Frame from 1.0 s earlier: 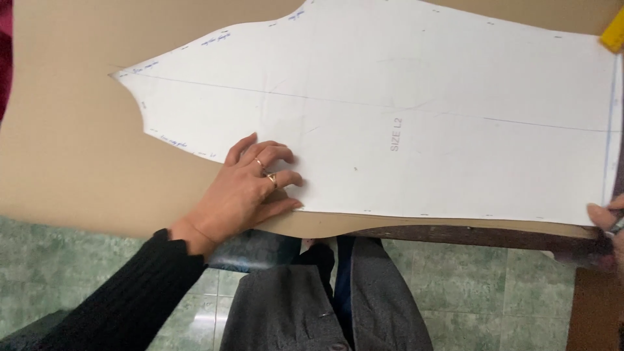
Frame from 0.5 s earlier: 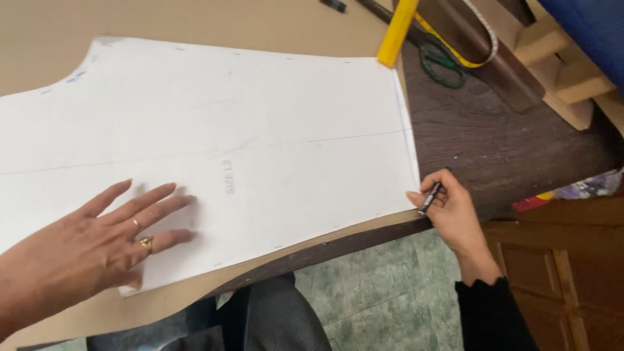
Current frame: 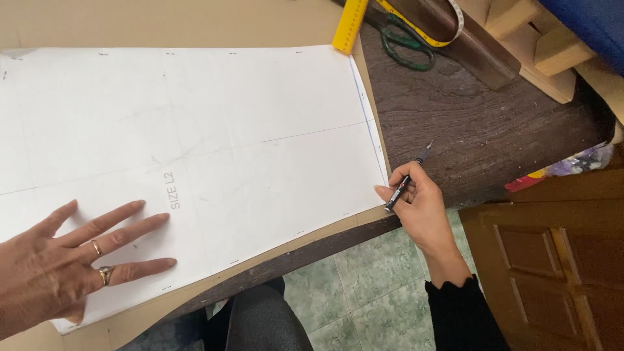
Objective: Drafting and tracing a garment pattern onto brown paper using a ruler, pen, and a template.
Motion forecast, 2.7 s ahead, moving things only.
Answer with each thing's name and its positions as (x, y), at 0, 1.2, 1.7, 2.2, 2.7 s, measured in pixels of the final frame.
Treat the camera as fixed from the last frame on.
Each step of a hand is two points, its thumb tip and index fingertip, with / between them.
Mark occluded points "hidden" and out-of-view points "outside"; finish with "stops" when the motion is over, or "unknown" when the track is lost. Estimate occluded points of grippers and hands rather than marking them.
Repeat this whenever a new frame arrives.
black pen: (408, 178) (407, 181) (406, 179) (323, 266) outside
left hand: (79, 289)/(171, 258) (80, 311)/(180, 255) (76, 314)/(180, 262) (94, 305)/(200, 263) (86, 313)/(203, 260)
right hand: (378, 188)/(390, 187) (378, 188)/(391, 191) (377, 189)/(389, 189) (307, 263)/(293, 242) outside

